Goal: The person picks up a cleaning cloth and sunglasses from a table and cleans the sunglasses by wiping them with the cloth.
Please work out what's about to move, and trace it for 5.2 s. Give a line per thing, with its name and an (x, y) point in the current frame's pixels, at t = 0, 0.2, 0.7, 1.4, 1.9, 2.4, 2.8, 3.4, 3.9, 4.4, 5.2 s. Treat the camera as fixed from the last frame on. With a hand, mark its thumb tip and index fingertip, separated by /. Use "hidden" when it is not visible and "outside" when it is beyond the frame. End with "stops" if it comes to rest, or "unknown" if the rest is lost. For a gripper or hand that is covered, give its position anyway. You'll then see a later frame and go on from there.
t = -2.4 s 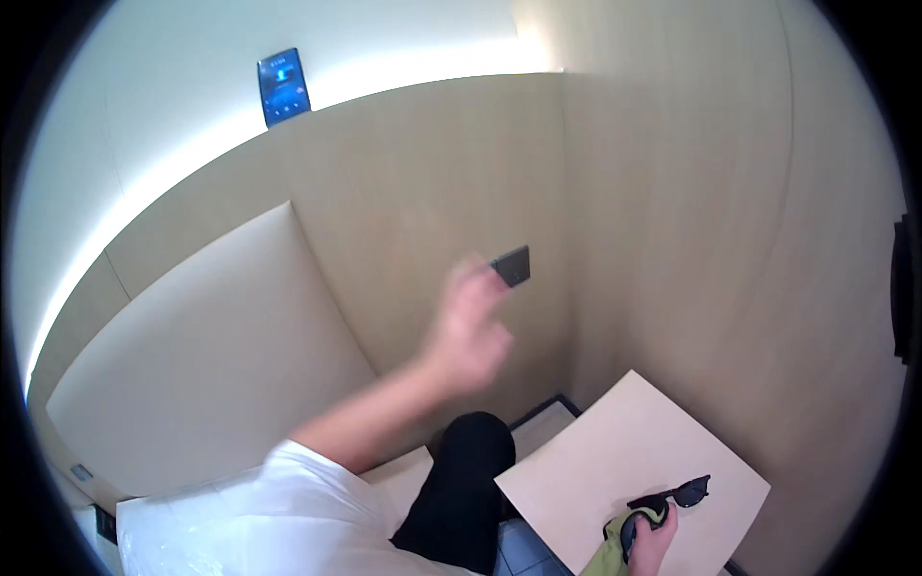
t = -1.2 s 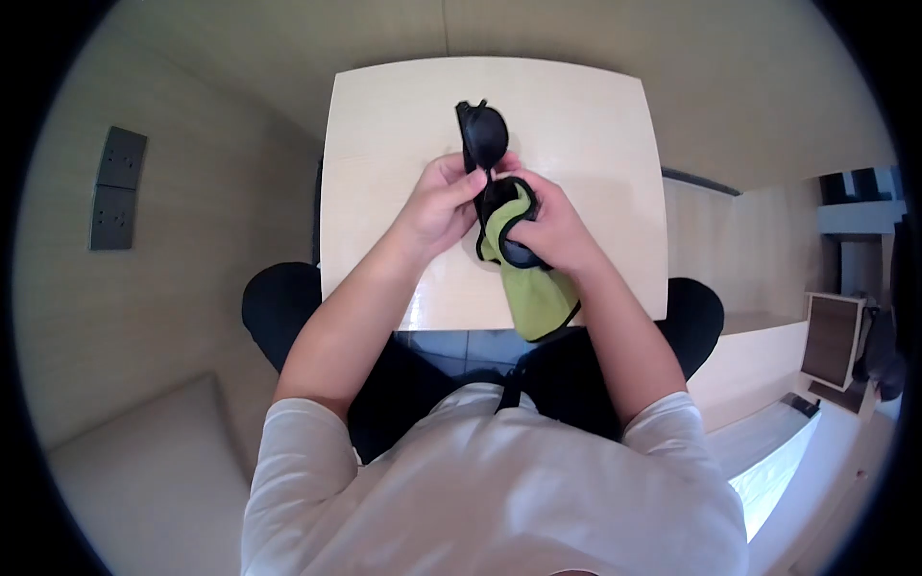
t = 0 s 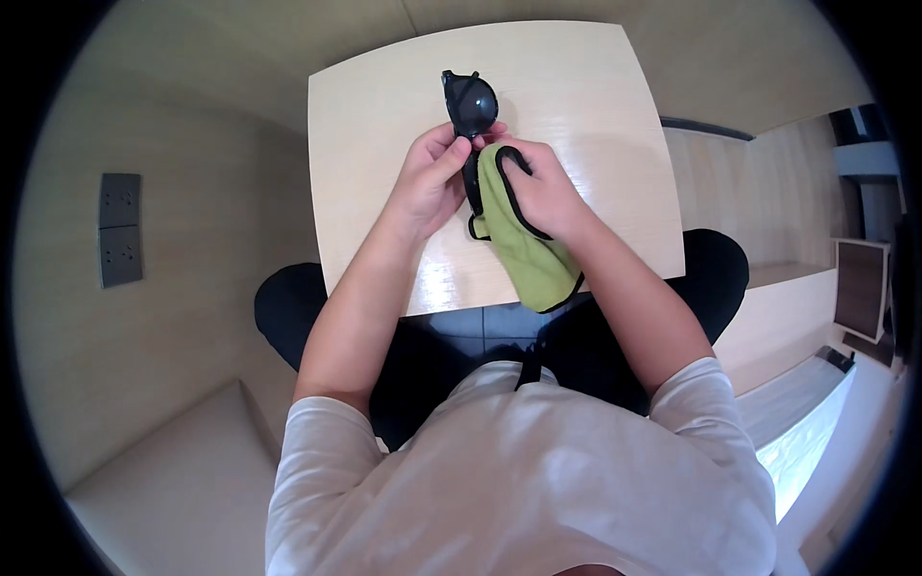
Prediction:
black sunglasses: (473, 141) (461, 139) (490, 134) (459, 130) (484, 136) (441, 122) (500, 148) (490, 155) (494, 161) (496, 166) (488, 158)
green cleaning cloth with black trim: (521, 235) (527, 240) (522, 235) (525, 233) (526, 240) (527, 232) (538, 219) stops
left hand: (464, 140)/(485, 134) (452, 133)/(479, 118) (477, 139)/(479, 119) (452, 138)/(465, 135) (467, 143)/(485, 146) (429, 119)/(457, 135) (500, 164)/(506, 179) (482, 155)/(500, 182) (490, 160)/(504, 182) (499, 169)/(507, 188) (482, 148)/(483, 179)
right hand: (489, 164)/(476, 158) (488, 183)/(471, 165) (493, 164)/(484, 156) (493, 161)/(486, 161) (479, 176)/(473, 170) (492, 163)/(481, 147) (522, 147)/(516, 125) (515, 142)/(507, 129) (532, 126)/(513, 133) (511, 160)/(507, 137) (512, 157)/(507, 135)

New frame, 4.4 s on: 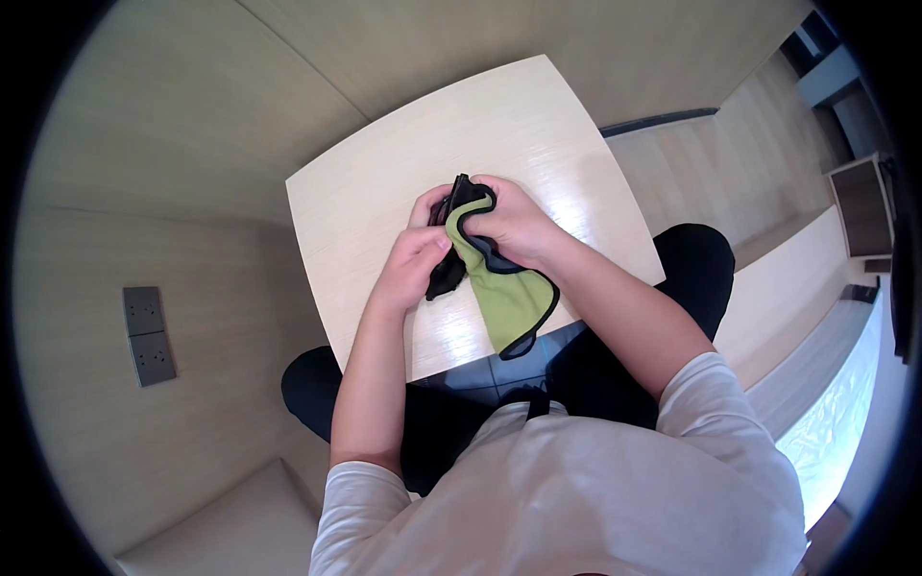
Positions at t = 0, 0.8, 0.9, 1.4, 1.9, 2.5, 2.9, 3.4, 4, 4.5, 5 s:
black sunglasses: (448, 235) (437, 231) (442, 230) (438, 238) (427, 229) (445, 252) (434, 233) (448, 248) (443, 236) (448, 250) (437, 235)
left hand: (450, 238)/(463, 252) (428, 225)/(439, 250) (432, 228)/(442, 253) (427, 224)/(434, 249) (406, 220)/(422, 237) (448, 240)/(459, 255) (419, 236)/(444, 248) (450, 242)/(462, 257) (436, 238)/(454, 254) (445, 246)/(459, 260) (429, 235)/(449, 251)
right hand: (462, 225)/(453, 206) (457, 225)/(450, 205) (458, 226)/(453, 207) (467, 186)/(455, 201) (454, 215)/(441, 202) (465, 198)/(452, 207) (467, 201)/(451, 203) (463, 204)/(454, 208) (458, 229)/(450, 209) (476, 179)/(462, 210) (456, 218)/(451, 207)

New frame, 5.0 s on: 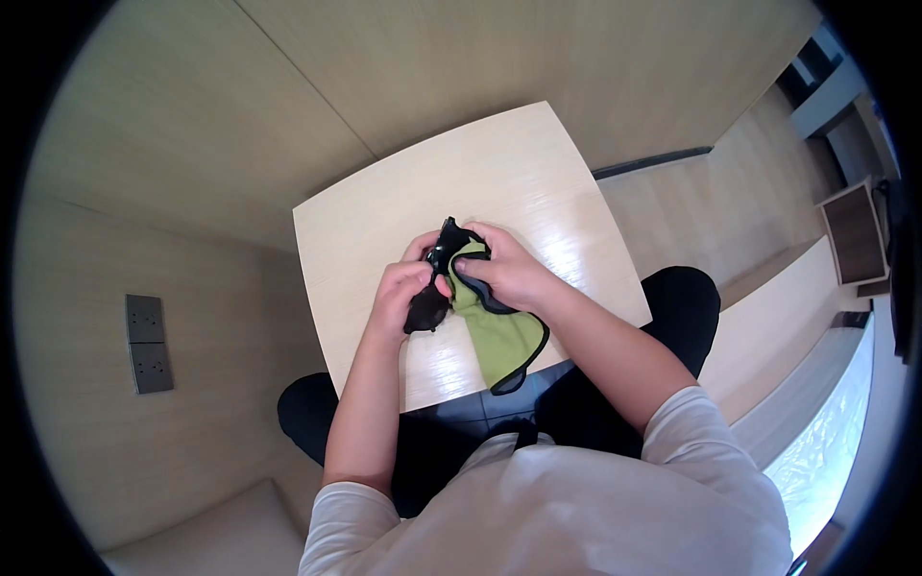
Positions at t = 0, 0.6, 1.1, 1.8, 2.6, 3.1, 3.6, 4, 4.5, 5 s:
black sunglasses: (435, 275) (442, 285) (450, 277) (447, 278) (446, 265) (451, 261) (439, 271) (449, 268) (429, 261) (442, 264)
left hand: (427, 275)/(445, 291) (437, 280)/(455, 293) (448, 277)/(462, 295) (446, 281)/(459, 296) (439, 267)/(454, 282) (456, 275)/(459, 284) (441, 275)/(451, 293) (452, 273)/(456, 288) (416, 258)/(432, 279) (437, 264)/(449, 285)
right hand: (453, 260)/(448, 250) (467, 234)/(452, 250) (461, 272)/(452, 251) (459, 276)/(448, 248) (465, 247)/(454, 229) (477, 234)/(469, 221) (452, 269)/(457, 244) (478, 230)/(475, 221) (466, 240)/(476, 233) (453, 259)/(471, 240)

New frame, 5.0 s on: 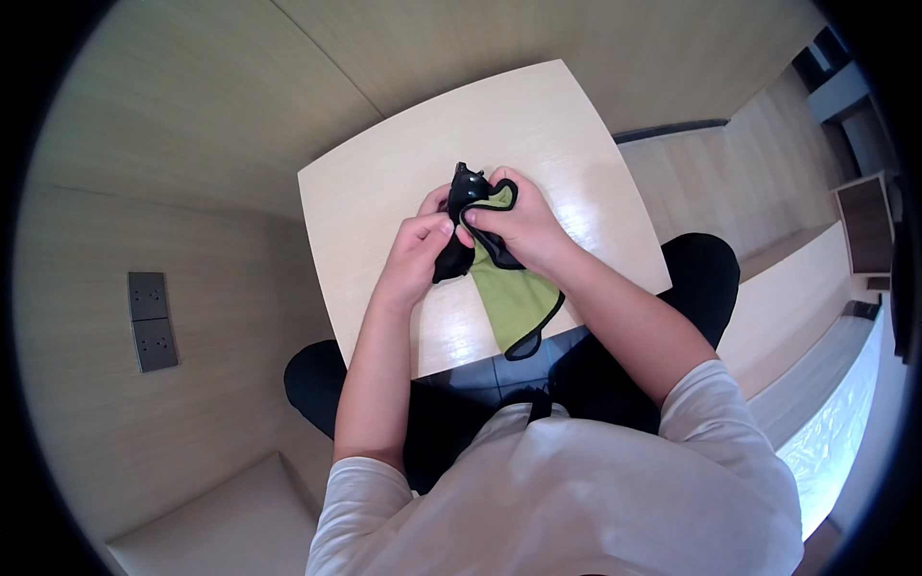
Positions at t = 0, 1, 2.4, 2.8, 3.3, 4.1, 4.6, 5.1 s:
left hand: (451, 221)/(464, 244) (459, 229)/(469, 251) (457, 230)/(467, 254) (465, 228)/(473, 250) (441, 214)/(457, 241) (432, 216)/(447, 241) (468, 224)/(478, 247) (444, 219)/(459, 247)
right hand: (468, 216)/(486, 197) (464, 222)/(469, 185) (464, 226)/(465, 195) (489, 190)/(494, 168) (468, 216)/(474, 180) (474, 205)/(477, 170) (477, 217)/(472, 163) (493, 190)/(483, 159)

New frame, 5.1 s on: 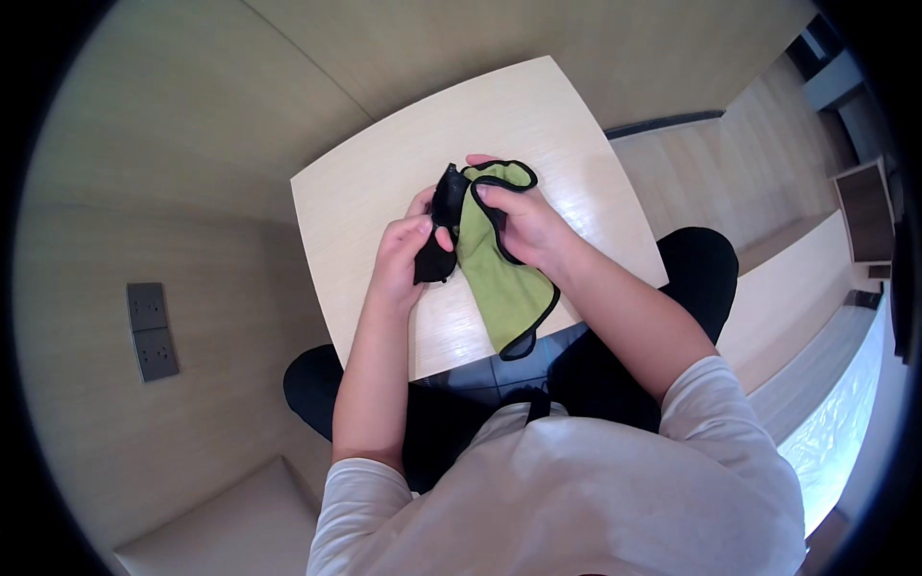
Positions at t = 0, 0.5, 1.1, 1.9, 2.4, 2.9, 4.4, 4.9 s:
black sunglasses: (439, 223) (446, 220) (436, 221) (420, 217) (424, 225) (383, 214) (422, 241) (432, 246)
green cleaning cloth with black trim: (501, 265) (501, 267) (501, 263) (487, 264) (493, 269) (491, 256) (494, 246) (501, 256)
left hand: (431, 222)/(448, 249) (435, 214)/(452, 240) (425, 219)/(442, 244) (405, 215)/(422, 238) (409, 220)/(425, 244) (371, 211)/(384, 227) (408, 229)/(420, 250) (419, 230)/(433, 256)
right hand: (480, 190)/(470, 159) (456, 217)/(459, 169) (470, 196)/(468, 161) (452, 213)/(445, 191) (448, 226)/(444, 206) (477, 196)/(462, 187) (519, 148)/(456, 177) (508, 150)/(464, 189)

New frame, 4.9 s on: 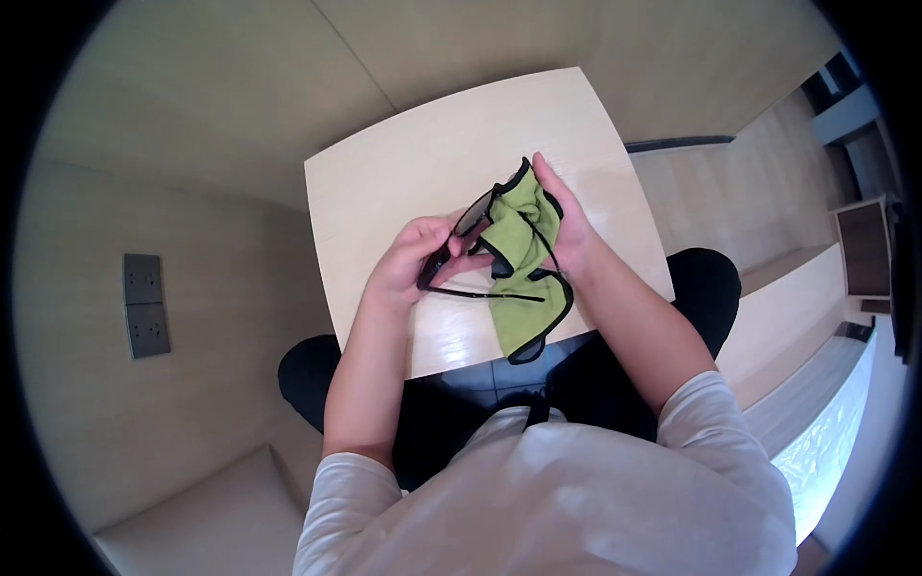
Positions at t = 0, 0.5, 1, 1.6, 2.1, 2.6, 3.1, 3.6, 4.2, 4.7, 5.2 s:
black sunglasses: (455, 242) (404, 213) (389, 204) (389, 196) (427, 215) (441, 222) (461, 223) (438, 219) (393, 208) (420, 213) (450, 229)
green cleaning cloth with black trim: (521, 259) (525, 261) (527, 253) (502, 261) (514, 293) (516, 287) (522, 289) (536, 242) (500, 235) (505, 258) (510, 251)
left hand: (444, 224)/(455, 252) (393, 203)/(407, 227) (371, 201)/(385, 219) (376, 204)/(394, 201) (409, 215)/(430, 232) (426, 222)/(441, 232) (460, 221)/(467, 232) (430, 213)/(435, 225) (386, 204)/(394, 215) (415, 208)/(426, 219) (447, 238)/(460, 242)
right hand: (538, 155)/(491, 189) (538, 153)/(518, 180) (551, 150)/(512, 172) (520, 168)/(459, 189) (470, 247)/(455, 242) (478, 230)/(462, 215) (490, 216)/(479, 202) (535, 161)/(532, 150) (515, 175)/(487, 164) (486, 240)/(472, 220) (489, 217)/(482, 196)

